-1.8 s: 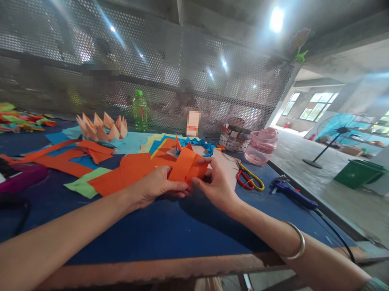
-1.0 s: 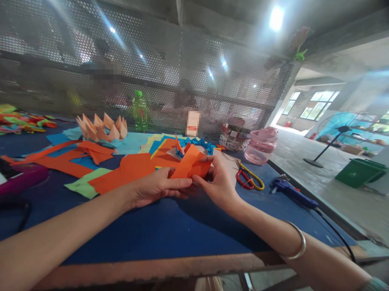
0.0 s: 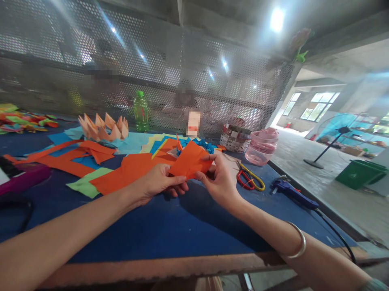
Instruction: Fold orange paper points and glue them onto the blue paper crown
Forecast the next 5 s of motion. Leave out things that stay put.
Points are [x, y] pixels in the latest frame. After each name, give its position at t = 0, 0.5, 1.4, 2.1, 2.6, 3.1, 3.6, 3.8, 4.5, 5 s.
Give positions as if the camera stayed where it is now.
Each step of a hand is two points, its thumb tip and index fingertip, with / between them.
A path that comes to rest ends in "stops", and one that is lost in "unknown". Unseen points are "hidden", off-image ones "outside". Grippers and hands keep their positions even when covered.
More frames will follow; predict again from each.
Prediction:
left hand: [195, 180]/[186, 187] [191, 179]/[184, 186] [193, 179]/[189, 182] [178, 169]/[192, 151] [184, 182]/[194, 178] [190, 176]/[187, 177] [192, 178]/[183, 173] [192, 179]/[183, 175] [192, 180]/[180, 178] [193, 180]/[183, 180]
right hand: [195, 173]/[203, 162] [200, 171]/[205, 162] [191, 175]/[194, 179] [196, 170]/[203, 171] [193, 173]/[197, 175] [193, 177]/[196, 173] [189, 182]/[190, 175] [189, 182]/[190, 175] [186, 186]/[189, 176] [185, 188]/[188, 174]

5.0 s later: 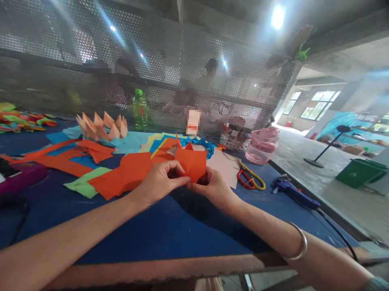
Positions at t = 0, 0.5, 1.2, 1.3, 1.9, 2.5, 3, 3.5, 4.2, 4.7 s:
left hand: [193, 179]/[182, 179] [193, 167]/[187, 165] [192, 169]/[188, 176] [192, 169]/[188, 176] [192, 174]/[181, 182] [193, 179]/[185, 180] [191, 175]/[186, 177] [193, 177]/[188, 177] [190, 177]/[186, 180] [190, 177]/[184, 182]
right hand: [185, 188]/[187, 173] [187, 184]/[190, 170] [188, 182]/[192, 167] [188, 183]/[192, 167] [186, 186]/[190, 171] [186, 187]/[190, 172] [189, 177]/[189, 175] [189, 178]/[189, 176] [189, 177]/[189, 177] [190, 174]/[189, 179]

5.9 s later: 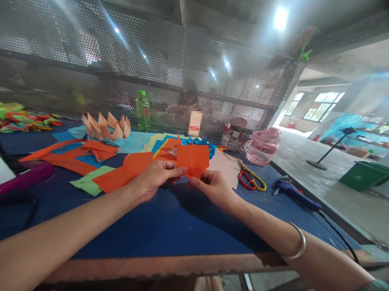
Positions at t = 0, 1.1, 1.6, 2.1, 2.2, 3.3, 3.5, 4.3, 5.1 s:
folded orange paper piece: [193, 159] [190, 165] [191, 163] [203, 153] [203, 153] [192, 163] [193, 164] [183, 161] [189, 170]
left hand: [193, 172]/[180, 178] [193, 173]/[186, 175] [191, 167]/[190, 169] [168, 139]/[194, 162] [168, 139]/[195, 163] [192, 178]/[193, 173] [194, 179]/[196, 174] [187, 168]/[187, 174] [186, 168]/[181, 168]
right hand: [187, 179]/[189, 186] [186, 187]/[189, 193] [189, 183]/[188, 183] [196, 171]/[196, 172] [196, 171]/[197, 173] [187, 187]/[187, 186] [187, 186]/[186, 184] [210, 171]/[205, 153] [202, 175]/[192, 173]

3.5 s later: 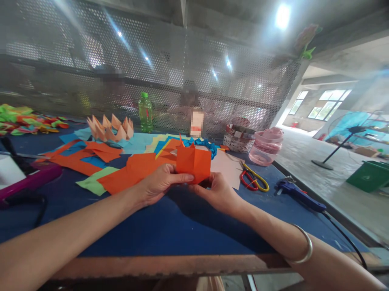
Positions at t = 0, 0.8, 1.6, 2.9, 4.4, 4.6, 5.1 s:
folded orange paper piece: [194, 164] [185, 162] [191, 171] [188, 164] [192, 163] [193, 164] [193, 168]
left hand: [196, 179]/[197, 174] [189, 169]/[189, 174] [188, 168]/[183, 168] [195, 177]/[195, 171] [195, 176]/[194, 171] [194, 177]/[194, 171] [197, 179]/[194, 172]
right hand: [189, 187]/[188, 185] [212, 172]/[206, 153] [204, 176]/[194, 173] [197, 176]/[198, 175] [196, 174]/[209, 156] [196, 176]/[204, 159] [194, 177]/[201, 163]

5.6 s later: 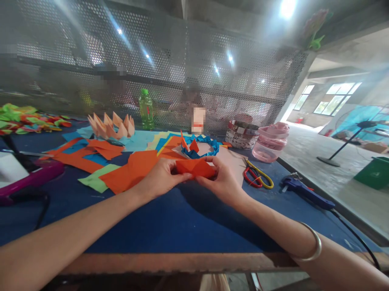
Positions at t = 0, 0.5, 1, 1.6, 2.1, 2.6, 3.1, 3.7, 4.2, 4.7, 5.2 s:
folded orange paper piece: [196, 167] [197, 162] [197, 163] [196, 164] [196, 163] [196, 161] [187, 161] [194, 160] [194, 160] [197, 160] [194, 162]
left hand: [193, 176]/[192, 174] [198, 176]/[194, 173] [196, 175]/[190, 176] [196, 176]/[186, 177] [197, 173]/[182, 175] [197, 176]/[193, 173] [189, 166]/[188, 163] [194, 172]/[191, 167] [194, 176]/[192, 170] [199, 177]/[196, 170] [199, 176]/[193, 173]
right hand: [196, 179]/[199, 163] [196, 176]/[202, 161] [195, 176]/[200, 166] [195, 177]/[201, 167] [194, 178]/[200, 165] [194, 176]/[199, 165] [208, 171]/[196, 159] [200, 176]/[191, 171] [197, 173]/[196, 172] [200, 173]/[204, 174] [199, 172]/[203, 176]

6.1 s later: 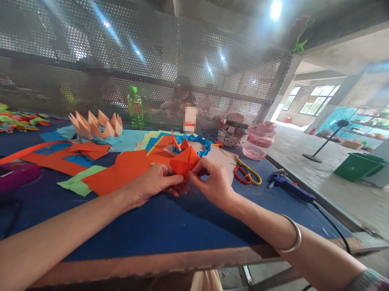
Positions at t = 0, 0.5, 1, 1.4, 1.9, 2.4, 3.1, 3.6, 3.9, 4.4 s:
folded orange paper piece: [185, 162] [184, 162] [185, 162] [187, 159] [186, 159] [185, 158] [189, 160] [188, 166] [181, 175] [179, 175]
left hand: [190, 180]/[188, 185] [189, 180]/[187, 184] [190, 180]/[187, 183] [189, 178]/[185, 182] [190, 179]/[186, 183] [189, 175]/[183, 182] [190, 181]/[185, 184] [188, 172]/[187, 171] [182, 160]/[183, 167] [183, 166]/[181, 167]
right hand: [192, 173]/[197, 179] [192, 173]/[197, 179] [191, 173]/[196, 179] [191, 172]/[198, 162] [186, 171]/[197, 155] [193, 164]/[195, 152] [186, 172]/[194, 156] [187, 179]/[191, 159] [184, 186]/[186, 165] [184, 183]/[185, 164]

